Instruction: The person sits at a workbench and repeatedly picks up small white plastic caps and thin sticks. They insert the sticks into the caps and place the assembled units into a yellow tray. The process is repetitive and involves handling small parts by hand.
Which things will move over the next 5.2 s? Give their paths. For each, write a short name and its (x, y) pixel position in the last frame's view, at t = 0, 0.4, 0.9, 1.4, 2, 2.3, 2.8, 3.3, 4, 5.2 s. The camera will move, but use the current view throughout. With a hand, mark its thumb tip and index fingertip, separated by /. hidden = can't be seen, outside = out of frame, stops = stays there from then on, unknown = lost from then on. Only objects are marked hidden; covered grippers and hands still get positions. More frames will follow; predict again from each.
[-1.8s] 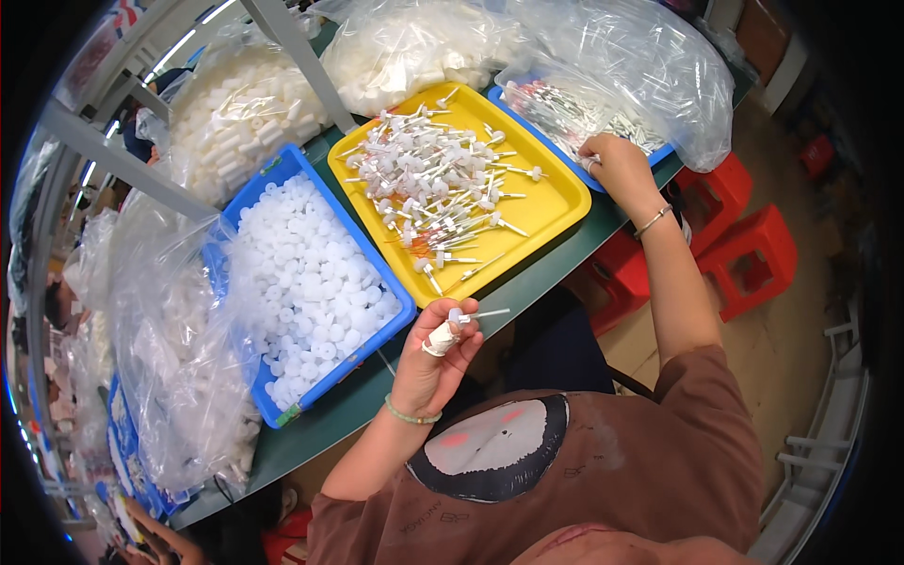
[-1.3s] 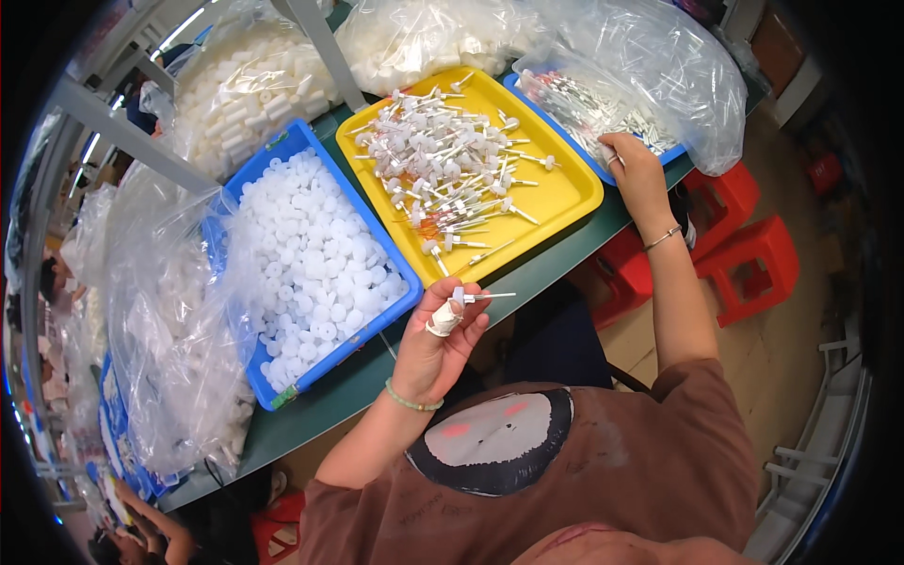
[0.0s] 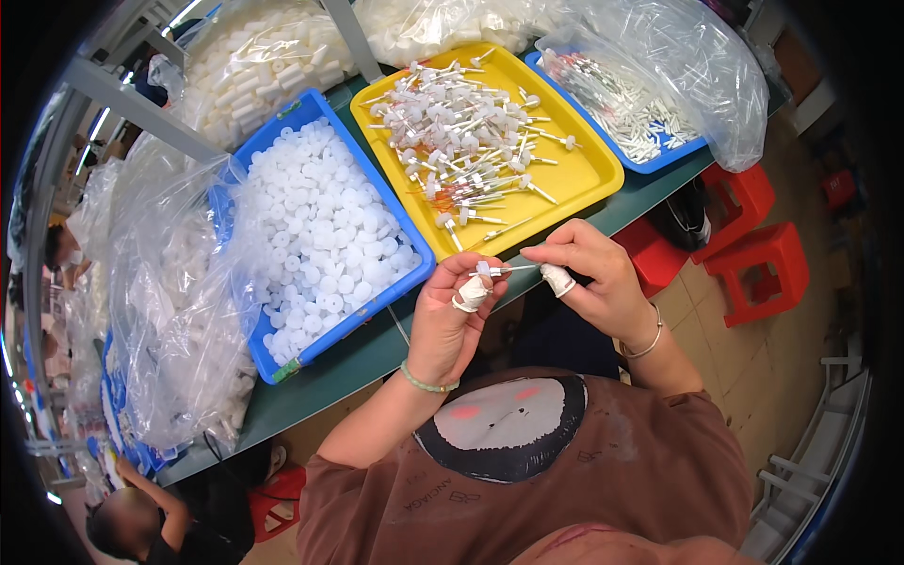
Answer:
round white plastic cap: hidden hidden hidden hidden hidden hidden hidden (453, 281) (493, 277) (497, 263)
round white plastic cap: hidden hidden hidden hidden hidden hidden hidden hidden (454, 307) (468, 288)
left hand: (481, 277)/(479, 259) (481, 277)/(479, 259) (482, 276)/(486, 253) (460, 339)/(464, 278) (350, 270)/(336, 246) (346, 273)/(333, 254) (276, 245)/(282, 223) (444, 295)/(460, 267) (493, 299)/(489, 263) (494, 282)/(501, 247)
right hand: (551, 276)/(534, 253) (546, 283)/(529, 260) (525, 282)/(515, 271) (516, 82)/(502, 63) (500, 209)/(488, 196) (499, 212)/(489, 201) (505, 202)/(490, 193) (518, 190)/(492, 165) (516, 280)/(514, 261) (524, 266)/(522, 255)

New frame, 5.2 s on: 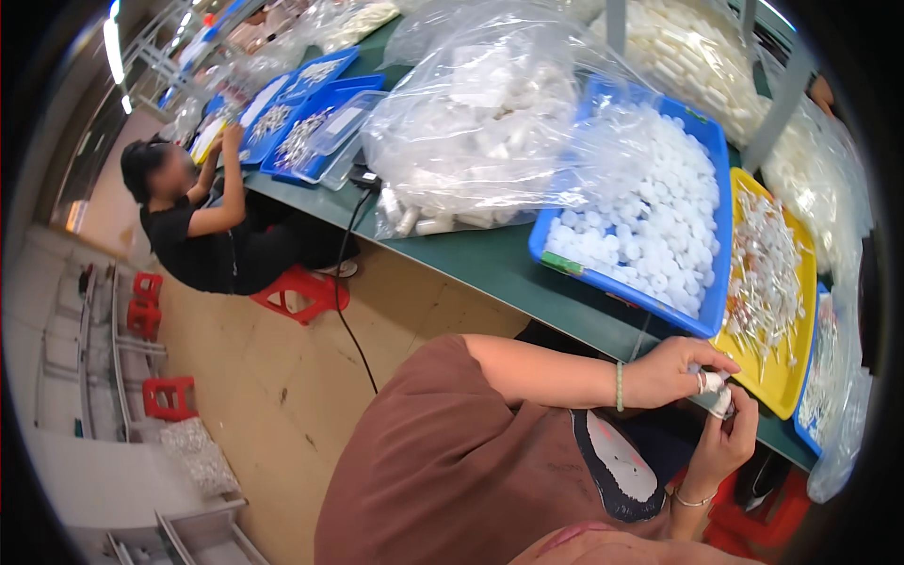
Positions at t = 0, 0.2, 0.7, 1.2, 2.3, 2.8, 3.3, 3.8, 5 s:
round white plastic cap: (722, 377) (726, 382) (725, 384) (726, 384) (700, 377) (696, 372) (691, 345) (695, 356) (710, 370)
thin white stick: hidden hidden hidden hidden (706, 396) (702, 393) (706, 375) (705, 380) (714, 380)
left hand: (711, 385)/(730, 372) (716, 394)/(725, 378) (715, 400)/(719, 382) (716, 399)/(719, 383) (694, 388)/(702, 366) (694, 378)/(701, 363) (692, 350)/(698, 333) (696, 364)/(701, 348) (701, 383)/(720, 356)
right hand: (723, 396)/(731, 389) (729, 397)/(737, 391) (723, 405)/(731, 390) (728, 402)/(732, 394) (802, 407)/(806, 396) (804, 406)/(806, 397) (704, 418)/(717, 410) (704, 413)/(719, 403) (712, 401)/(727, 391)

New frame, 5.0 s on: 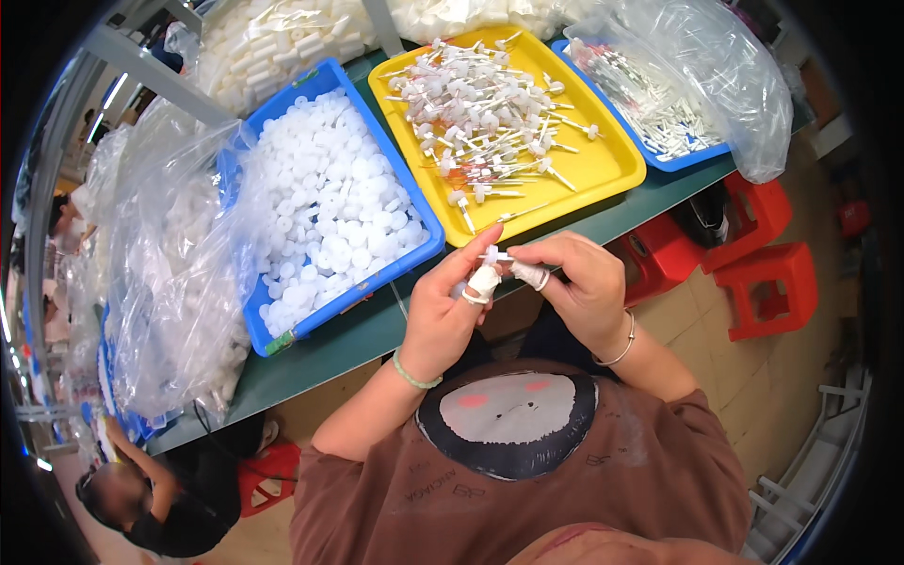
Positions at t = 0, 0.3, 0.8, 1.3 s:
round white plastic cap: (459, 290) (463, 295) (475, 277) (487, 259)
left hand: (494, 277)/(492, 230) (502, 286)/(501, 234) (486, 279)/(509, 281) (476, 270)/(496, 234)
right hand: (529, 271)/(526, 252) (555, 172)/(554, 153) (542, 176)/(527, 159) (535, 165)/(528, 155)

